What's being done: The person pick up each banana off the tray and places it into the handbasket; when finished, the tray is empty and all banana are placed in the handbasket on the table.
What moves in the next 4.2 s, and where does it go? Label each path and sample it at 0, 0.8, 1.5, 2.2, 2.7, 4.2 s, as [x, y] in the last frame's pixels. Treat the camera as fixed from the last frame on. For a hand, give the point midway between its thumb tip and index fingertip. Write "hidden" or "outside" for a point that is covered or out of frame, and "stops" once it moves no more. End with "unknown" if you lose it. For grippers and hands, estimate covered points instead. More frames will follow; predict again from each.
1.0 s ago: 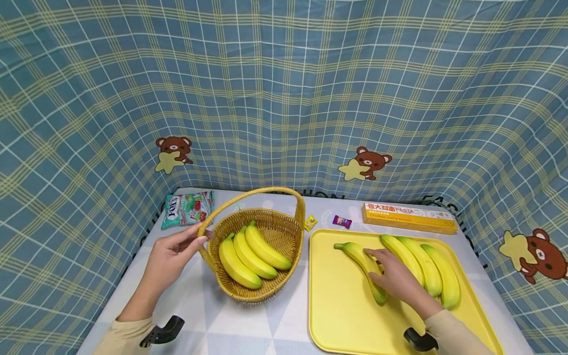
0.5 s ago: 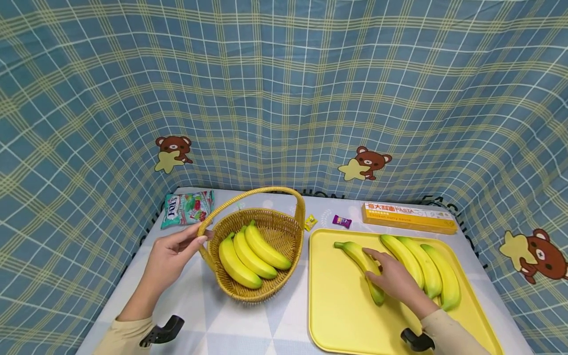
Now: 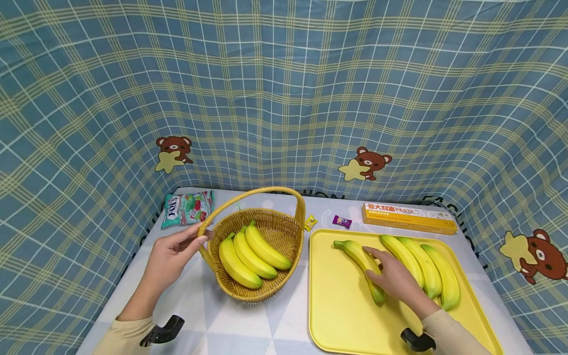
yellow banana: [366, 263] [359, 258] [345, 256] [302, 249] [278, 235] [272, 233]
right hand: [362, 261] [355, 256] [339, 251] [296, 246] [274, 231] [271, 232]

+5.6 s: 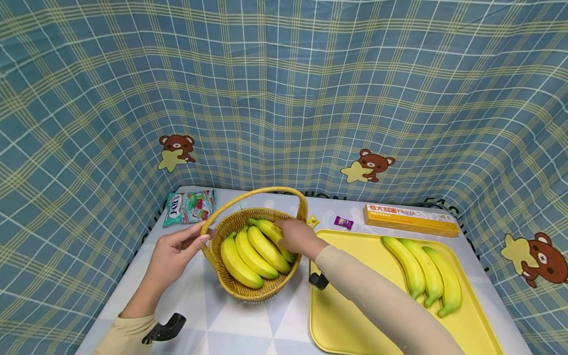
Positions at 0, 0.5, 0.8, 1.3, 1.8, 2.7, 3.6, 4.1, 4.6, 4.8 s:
yellow banana: [407, 260] [407, 260] [407, 260] [407, 260] [404, 261] [398, 263] [384, 268] [384, 268] [375, 262] [370, 259]
right hand: [274, 232] [275, 235] [282, 239] [316, 247] [371, 250] [398, 263] [381, 266] [381, 266] [373, 260] [367, 257]

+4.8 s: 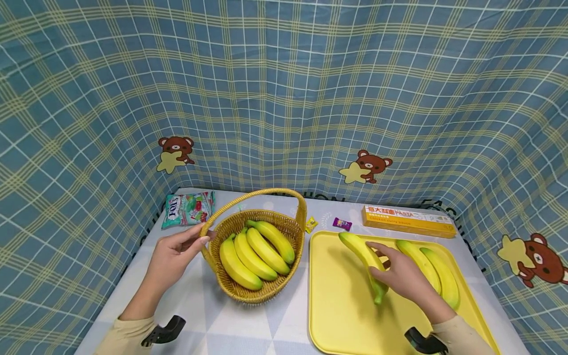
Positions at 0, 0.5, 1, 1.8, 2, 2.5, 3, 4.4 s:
yellow banana: [368, 258] [343, 254] [299, 251] [245, 247] [242, 252] stops
right hand: [365, 257] [337, 251] [295, 248] [240, 244] [236, 249] [235, 250] [234, 250] [245, 250]

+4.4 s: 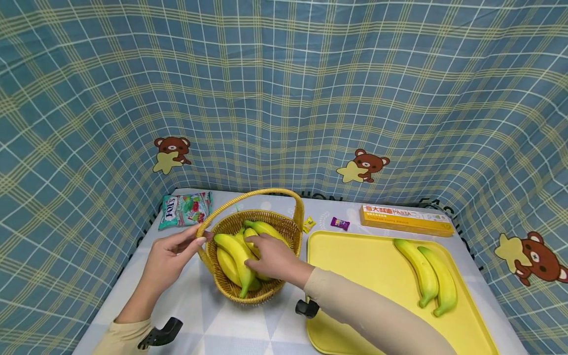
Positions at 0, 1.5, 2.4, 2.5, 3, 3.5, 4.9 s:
yellow banana: [422, 266] [422, 266] [422, 266] [422, 266] [418, 265] [400, 267] [384, 263]
right hand: [242, 251] [330, 257] [403, 260] [408, 260] [415, 263] [398, 266] [379, 262]

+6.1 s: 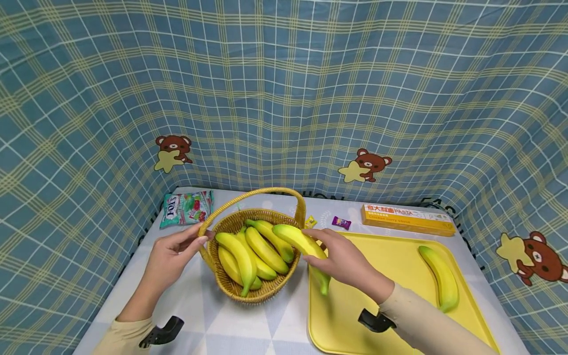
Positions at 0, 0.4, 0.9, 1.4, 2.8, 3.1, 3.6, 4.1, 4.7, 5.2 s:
yellow banana: [310, 248] [282, 240] [263, 238] [257, 246] [262, 240] [272, 233] [273, 230] stops
right hand: [301, 245] [275, 237] [254, 234] [248, 241] [255, 235] [266, 228] [271, 229] stops

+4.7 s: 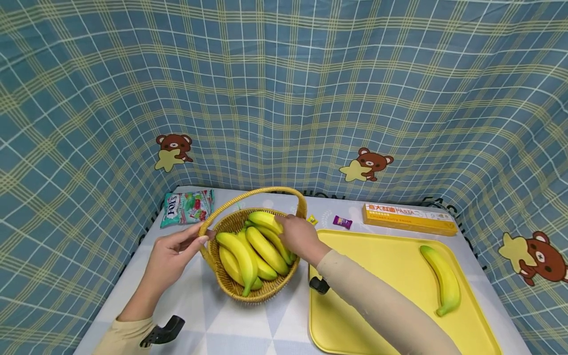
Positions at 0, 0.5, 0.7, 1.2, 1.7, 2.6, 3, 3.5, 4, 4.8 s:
yellow banana: [447, 275] [447, 275] [447, 275] [447, 275] [447, 275] [447, 275] [445, 275] [410, 278] [383, 280] [366, 278]
right hand: [274, 226] [275, 228] [276, 231] [286, 240] [317, 249] [418, 258] [438, 267] [411, 268] [381, 273] [366, 276]

